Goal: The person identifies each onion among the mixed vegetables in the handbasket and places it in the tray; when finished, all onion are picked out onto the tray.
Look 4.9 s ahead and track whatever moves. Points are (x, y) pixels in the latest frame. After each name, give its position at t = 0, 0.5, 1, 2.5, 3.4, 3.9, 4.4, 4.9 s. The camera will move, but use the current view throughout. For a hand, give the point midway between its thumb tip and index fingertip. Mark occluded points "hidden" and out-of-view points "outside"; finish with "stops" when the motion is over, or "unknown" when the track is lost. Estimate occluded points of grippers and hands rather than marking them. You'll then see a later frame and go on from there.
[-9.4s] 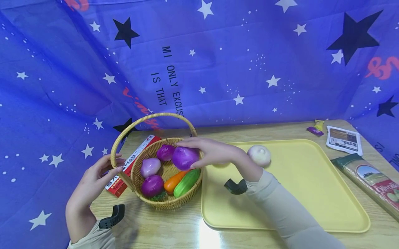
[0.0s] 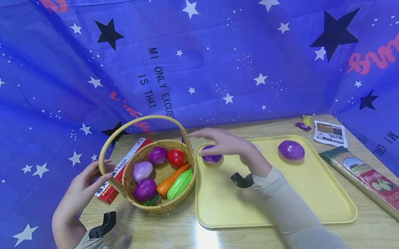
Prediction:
magenta-purple onion: (158, 155) (158, 155) (158, 155) (156, 156) (156, 157) (155, 154) (153, 148) (153, 146)
right hand: (201, 144) (176, 148) (160, 142) (162, 155) (163, 158) (159, 151) (158, 144) (158, 143)

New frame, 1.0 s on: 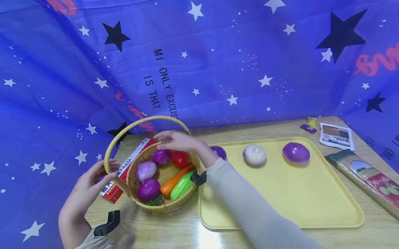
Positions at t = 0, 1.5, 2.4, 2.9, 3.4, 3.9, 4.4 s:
magenta-purple onion: (162, 156) (160, 156) (160, 157) (159, 154) (157, 148) stops
right hand: (164, 142) (166, 156) (167, 159) (163, 151) (162, 144) stops

